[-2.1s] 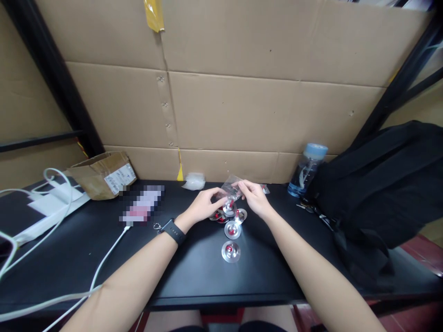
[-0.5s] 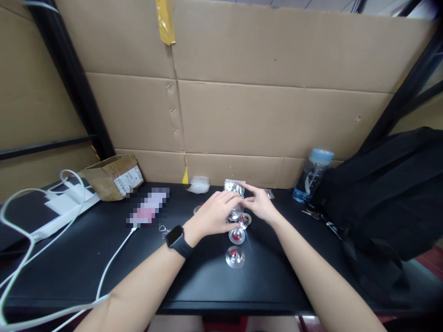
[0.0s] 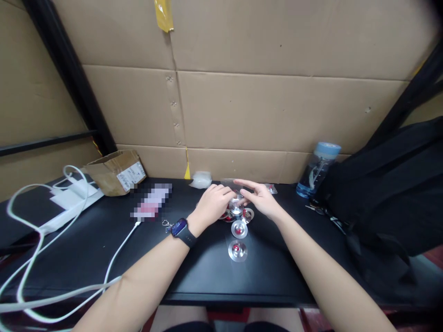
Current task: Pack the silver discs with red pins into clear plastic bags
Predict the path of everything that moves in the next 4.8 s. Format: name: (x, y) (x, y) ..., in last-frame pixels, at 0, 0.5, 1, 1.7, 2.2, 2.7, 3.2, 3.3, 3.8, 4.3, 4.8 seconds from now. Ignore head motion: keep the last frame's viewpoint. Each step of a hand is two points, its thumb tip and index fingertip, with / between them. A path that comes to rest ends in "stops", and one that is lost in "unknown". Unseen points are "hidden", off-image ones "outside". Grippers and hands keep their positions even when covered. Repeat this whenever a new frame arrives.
clear plastic bag: (230, 188) (202, 178) stops
clear plastic bag: (271, 189) hidden hidden (265, 189) (263, 189) (258, 190) (258, 189) (257, 188) (233, 195) (239, 194) (237, 194)
left hand: (228, 199)/(233, 199) (197, 186)/(203, 186) (207, 189)/(208, 183) (209, 189)/(207, 186) (209, 189)/(208, 183) (207, 190)/(207, 182) (206, 191)/(206, 187) (205, 191)/(206, 186) (222, 189)/(223, 188) (234, 207)/(235, 199) (233, 198)/(235, 202)
right hand: (240, 191)/(234, 181) (251, 191)/(248, 181) (258, 189)/(253, 185) (266, 196)/(263, 187) (265, 194)/(263, 188) (258, 194)/(260, 195) (262, 189)/(260, 189) (261, 186)/(259, 185) (240, 189)/(234, 189) (243, 184)/(236, 183) (241, 184)/(235, 178)

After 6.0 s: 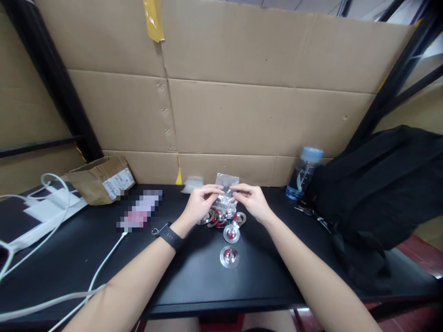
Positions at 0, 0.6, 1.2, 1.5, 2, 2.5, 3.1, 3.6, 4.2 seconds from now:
clear plastic bag: (226, 192) (227, 195) (217, 192) (189, 183) (195, 183) stops
silver disc: (194, 213) (194, 213) (194, 213) (194, 213) (194, 213) (194, 213) (194, 213) (199, 200) (229, 200)
red pin: (196, 209) (196, 209) (196, 209) (196, 209) (196, 209) (196, 209) (196, 209) (197, 197) hidden
left hand: (219, 193)/(223, 195) (227, 210)/(227, 196) (212, 197)/(215, 200) (185, 190)/(187, 191) (198, 193)/(199, 189) (199, 194)/(199, 191) (194, 193)/(196, 187) (202, 199)/(203, 200) (224, 199)/(228, 195)
right hand: (232, 195)/(230, 190) (233, 195)/(233, 179) (235, 193)/(233, 185) (237, 193)/(234, 185) (235, 195)/(232, 187) (234, 198)/(230, 191) (232, 198)/(230, 193) (228, 204)/(227, 200) (225, 211)/(227, 193)

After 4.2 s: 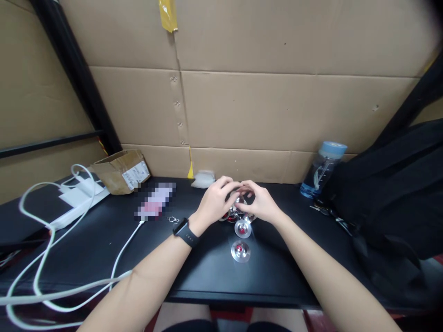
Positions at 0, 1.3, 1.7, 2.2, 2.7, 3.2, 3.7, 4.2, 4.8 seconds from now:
silver disc: (240, 195) (263, 197) hidden hidden hidden hidden hidden hidden hidden
silver disc: hidden hidden hidden (235, 186) (241, 194) (254, 189) (262, 197) (266, 198) (266, 198)
silver disc: (214, 211) (214, 211) (214, 211) (214, 211) (214, 211) (214, 211) (214, 211) (215, 211) (238, 198)
red pin: hidden hidden hidden (234, 184) (237, 193) (217, 187) (211, 197) hidden hidden
red pin: hidden hidden hidden hidden hidden (212, 208) (212, 208) (213, 207) (235, 195)
left hand: (236, 194)/(240, 190) (206, 197)/(207, 198) (211, 197)/(213, 197) (230, 191)/(235, 187) (235, 195)/(237, 195) (213, 188)/(215, 188) (207, 194)/(209, 197) (215, 210)/(216, 209) (235, 198)/(234, 193)
right hand: (236, 205)/(238, 188) (259, 200)/(257, 195) (237, 193)/(231, 195) (242, 195)/(236, 183) (235, 202)/(237, 189) (245, 195)/(247, 185) (257, 202)/(257, 197) (261, 190)/(257, 191) (230, 210)/(241, 203)

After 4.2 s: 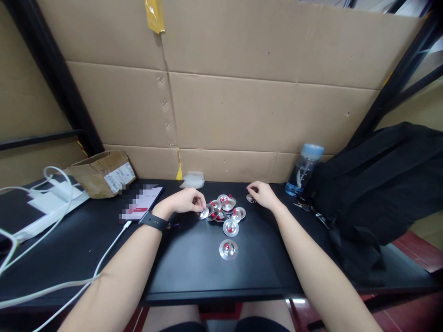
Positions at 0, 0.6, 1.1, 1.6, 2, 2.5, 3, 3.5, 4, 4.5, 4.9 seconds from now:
silver disc: (204, 212) (226, 199) (227, 188) (240, 184) (251, 196) stops
red pin: (202, 208) (223, 196) (227, 187) (207, 190) (201, 196) (200, 198) (200, 198) (200, 198) hidden hidden hidden
red pin: hidden hidden hidden hidden hidden hidden (206, 210) (206, 210) (206, 210) (205, 208) (211, 203)
left hand: (203, 211)/(204, 210) (223, 199)/(222, 194) (225, 192)/(220, 187) (207, 192)/(209, 191) (198, 195)/(203, 194) (197, 195)/(203, 192) (203, 198)/(203, 200) (201, 190)/(205, 190) (203, 196)/(200, 196) (205, 206)/(205, 205) (203, 206)/(204, 209)
right hand: (249, 190)/(245, 191) (218, 211)/(229, 203) (228, 193)/(236, 185) (237, 190)/(243, 180) (250, 200)/(250, 190) (250, 202)/(249, 197) (250, 203)/(249, 198) (251, 203)/(249, 199) (251, 204)/(249, 199) (252, 203)/(249, 199) (248, 198)/(246, 194)

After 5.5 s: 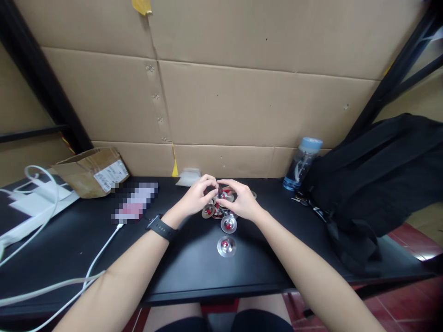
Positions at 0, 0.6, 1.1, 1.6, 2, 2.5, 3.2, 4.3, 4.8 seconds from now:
silver disc: (221, 193) (250, 194) (250, 195) hidden hidden hidden hidden hidden hidden
silver disc: hidden hidden (205, 201) (215, 196) (220, 197) (223, 191) (249, 192) hidden hidden
silver disc: hidden hidden hidden hidden hidden hidden (209, 201) (209, 197) (222, 193)
red pin: (219, 191) (198, 195) hidden hidden hidden hidden hidden hidden hidden
red pin: hidden hidden hidden (211, 192) (220, 194) (222, 190) (199, 192) hidden hidden
red pin: hidden hidden hidden hidden hidden hidden (209, 200) (208, 195) (221, 192)
left hand: (217, 189)/(218, 191) (194, 194)/(194, 195) (204, 202)/(206, 203) (211, 191)/(213, 191) (216, 191)/(217, 188) (219, 197)/(217, 192) (195, 192)/(199, 191) (209, 196)/(208, 198) (217, 191)/(217, 192)
right hand: (217, 201)/(215, 183) (250, 199)/(249, 192) (250, 200)/(247, 194) (218, 203)/(221, 192) (219, 204)/(227, 200) (217, 199)/(228, 189) (249, 196)/(248, 193) (241, 190)/(237, 186) (220, 201)/(220, 185)

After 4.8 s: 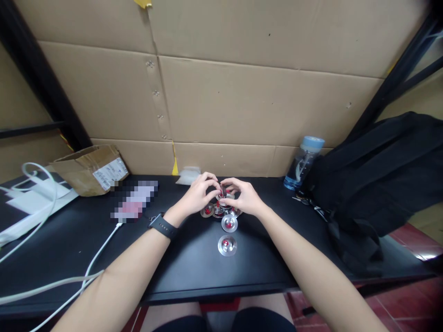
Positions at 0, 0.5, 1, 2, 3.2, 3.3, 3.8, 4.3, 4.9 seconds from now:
silver disc: (223, 192) (250, 191) (251, 192) (251, 192) hidden hidden hidden hidden hidden
silver disc: (207, 210) (207, 210) (207, 210) (207, 210) (205, 206) (206, 203) (219, 192) (222, 197) (251, 192)
red pin: (221, 191) (196, 190) (196, 191) (198, 194) hidden hidden hidden hidden hidden
red pin: (206, 210) (206, 210) (206, 210) (206, 210) (205, 203) (206, 201) (217, 192) (218, 195) (198, 191)
left hand: (218, 189)/(217, 190) (194, 188)/(193, 190) (190, 188)/(198, 188) (201, 197)/(204, 194) (204, 205)/(206, 207) (205, 202)/(206, 204) (222, 193)/(215, 190) (217, 197)/(212, 189) (196, 192)/(195, 189)
right hand: (221, 200)/(222, 183) (248, 197)/(247, 190) (250, 197)/(248, 193) (249, 198)/(247, 193) (234, 196)/(231, 191) (233, 196)/(229, 191) (220, 203)/(218, 186) (225, 205)/(220, 189) (253, 197)/(250, 191)

